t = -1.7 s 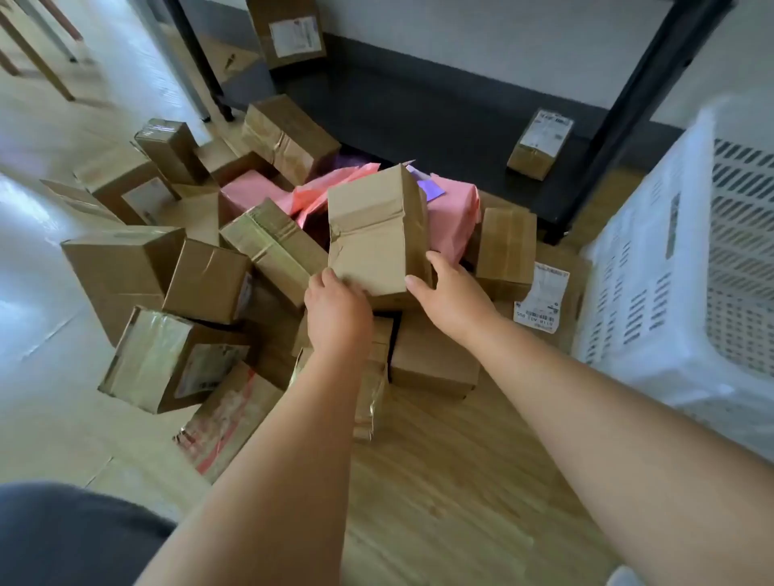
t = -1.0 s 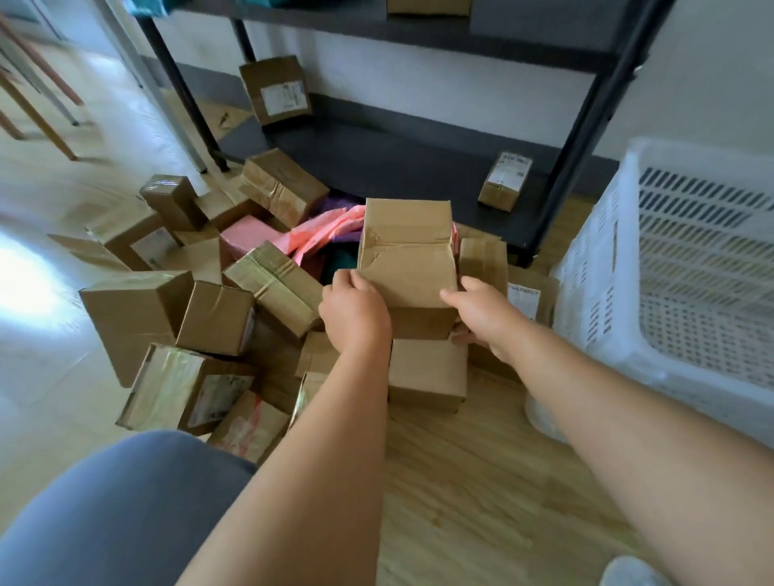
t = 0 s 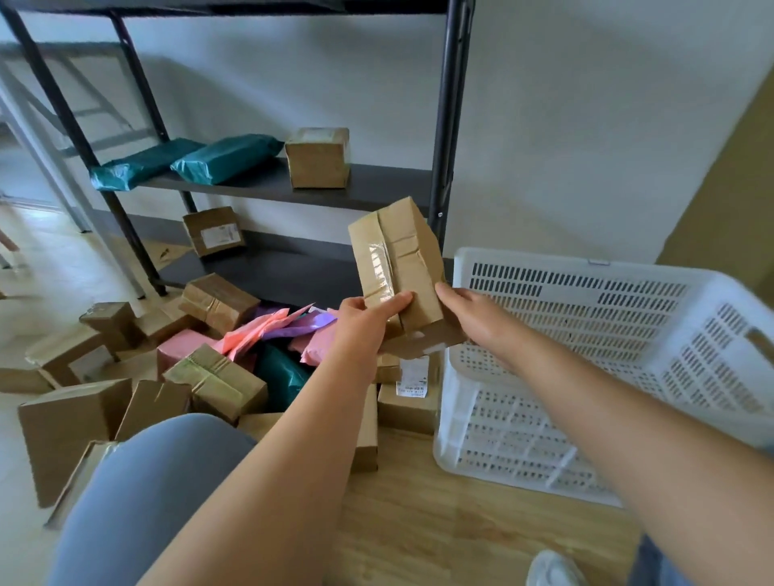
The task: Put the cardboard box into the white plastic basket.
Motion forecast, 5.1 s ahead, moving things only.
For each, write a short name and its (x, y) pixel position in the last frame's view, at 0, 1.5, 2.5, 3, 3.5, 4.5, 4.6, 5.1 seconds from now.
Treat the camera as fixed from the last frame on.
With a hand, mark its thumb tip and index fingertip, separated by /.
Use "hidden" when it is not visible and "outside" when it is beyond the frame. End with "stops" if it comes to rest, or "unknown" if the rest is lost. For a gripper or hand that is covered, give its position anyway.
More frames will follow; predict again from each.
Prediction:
cardboard box with red-marked white label: (402, 275) (486, 278) (510, 318) (487, 337) (484, 324) (485, 345) stops
small narrow cardboard box with red handwriting: (387, 367) (387, 367) (387, 367) (387, 367) (387, 367) (387, 367) (387, 367) (384, 348)
left hand: (413, 290)/(380, 300) (450, 290)/(429, 272) (490, 325)/(480, 326) unknown
right hand: (432, 279)/(431, 293) (509, 286)/(511, 295) (530, 326)/(532, 341) (514, 357)/(505, 362) (525, 337)/(518, 323) (397, 338)/(401, 328) (398, 344)/(403, 332) (399, 357)/(403, 352)

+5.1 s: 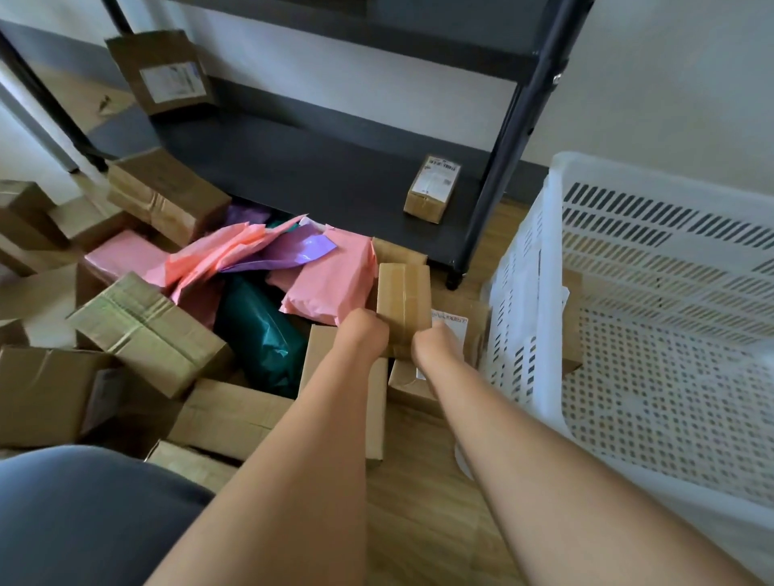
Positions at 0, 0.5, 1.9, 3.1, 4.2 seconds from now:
small narrow cardboard box with red handwriting: (404, 307) (406, 237) (666, 272) (692, 310) (608, 324)
left hand: (372, 325)/(373, 322) (372, 281)/(372, 259) (668, 261)/(604, 264) (724, 318)/(666, 314) (597, 340)/(591, 333)
right hand: (427, 335)/(432, 321) (433, 277)/(447, 249) (710, 326)/(708, 278) outside (629, 355)/(620, 347)

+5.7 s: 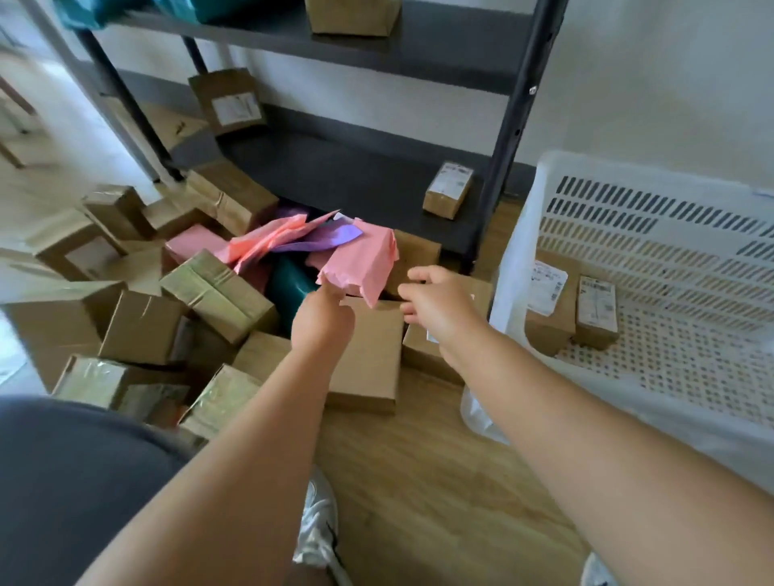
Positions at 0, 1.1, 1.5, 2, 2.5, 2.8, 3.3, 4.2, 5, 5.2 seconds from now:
cardboard box with yellow-marked white label: (366, 353) (361, 350) (362, 372) (389, 404) (396, 411) (380, 389) (386, 237) (674, 257) (596, 341) (594, 342)
left hand: (337, 310)/(340, 290) (326, 355)/(326, 341) (321, 359)/(303, 327) (358, 385)/(336, 371) (365, 368)/(346, 378) (381, 375)/(349, 348) (375, 191)/(324, 188) (634, 240)/(599, 223) (570, 347)/(558, 344) (559, 342)/(548, 343)
right hand: (400, 287)/(404, 272) (377, 382)/(392, 369) (394, 354)/(401, 346) (410, 393)/(426, 382) (422, 395)/(429, 398) (409, 382)/(417, 350) (415, 269)/(460, 200) (695, 265)/(686, 255) (623, 365)/(602, 355) (621, 367)/(601, 357)

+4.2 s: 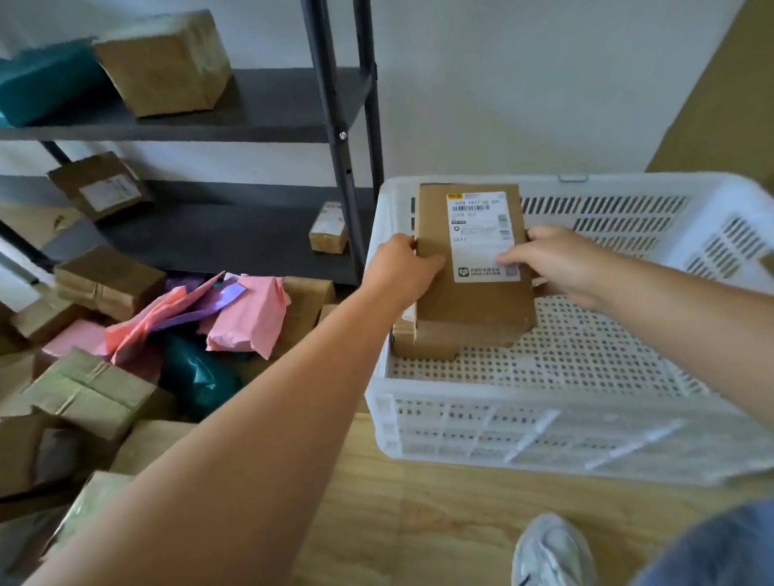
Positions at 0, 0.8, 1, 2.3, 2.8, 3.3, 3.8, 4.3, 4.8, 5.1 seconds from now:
cardboard box with yellow-marked white label: (474, 262) (457, 346) (458, 347) (532, 359) (570, 345) (556, 314) (541, 307) (549, 310) (527, 320) (527, 320)
left hand: (442, 254)/(421, 243) (437, 357)/(432, 356) (431, 354)/(426, 357) (486, 357)/(482, 359) (527, 328)/(520, 336) (529, 321)/(524, 319) (512, 315)/(514, 305) (493, 313)/(500, 292) (421, 262)/(428, 224) (295, 274)/(286, 237)
right hand: (498, 264)/(494, 256) (491, 360)/(477, 355) (491, 363)/(478, 357) (540, 336)/(541, 343) (573, 315)/(582, 325) (568, 308)/(574, 303) (555, 325)/(553, 310) (552, 316)/(556, 296) (473, 273)/(477, 259) (412, 223)/(414, 200)

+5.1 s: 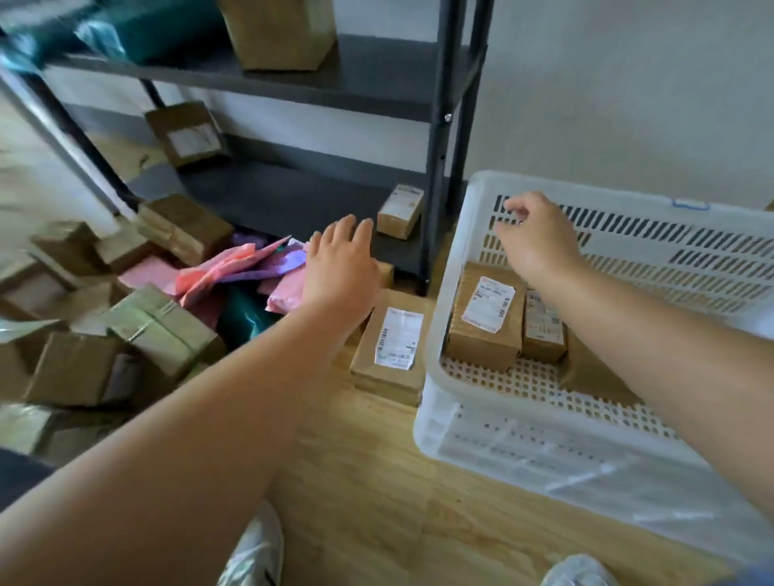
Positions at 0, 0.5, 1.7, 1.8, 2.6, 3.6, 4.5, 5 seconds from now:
taped cardboard box with wrinkled white label: (394, 343) (394, 343) (384, 344) (380, 349) (328, 448) (378, 511) (354, 518) (360, 513)
left hand: (369, 251)/(365, 211) (276, 350)/(278, 314) (324, 394)/(354, 355) (320, 402)/(349, 362) (297, 480)/(321, 446) (342, 510)/(364, 459) (330, 516)/(310, 471) (338, 533)/(314, 534)
right hand: (504, 217)/(509, 193) (336, 322)/(344, 304) (387, 409)/(396, 362) (383, 416)/(389, 370) (374, 493)/(359, 472) (420, 573)/(394, 485) (385, 521)/(427, 479) (374, 553)/(380, 542)

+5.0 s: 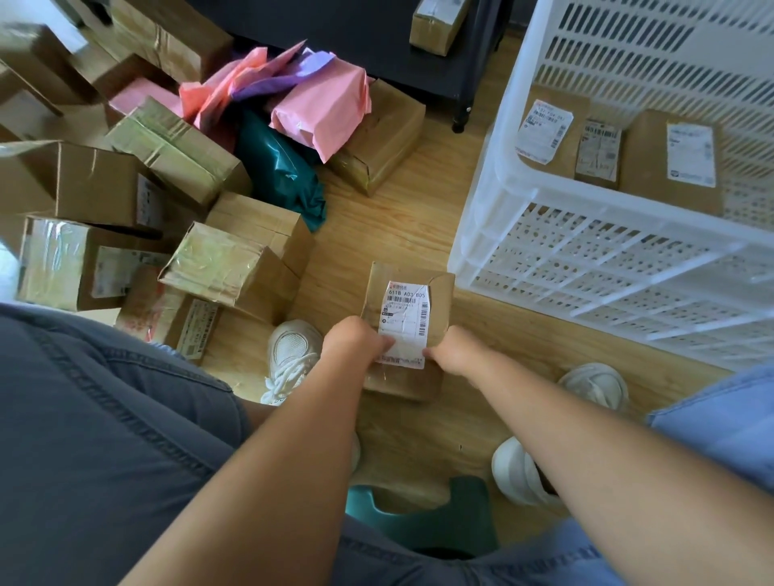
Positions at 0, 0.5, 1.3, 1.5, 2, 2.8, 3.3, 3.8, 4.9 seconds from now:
taped cardboard box with wrinkled white label: (406, 326) (383, 274) outside outside outside outside (771, 190) (764, 185) hidden
left hand: (388, 339)/(366, 341) (366, 288)/(337, 289) outside outside outside outside (747, 210)/(744, 173) (655, 204)/(711, 173) outside
right hand: (421, 354)/(425, 349) (399, 298)/(405, 283) outside outside outside outside (766, 206)/outside (743, 217)/(770, 192) (603, 8)/(598, 14)

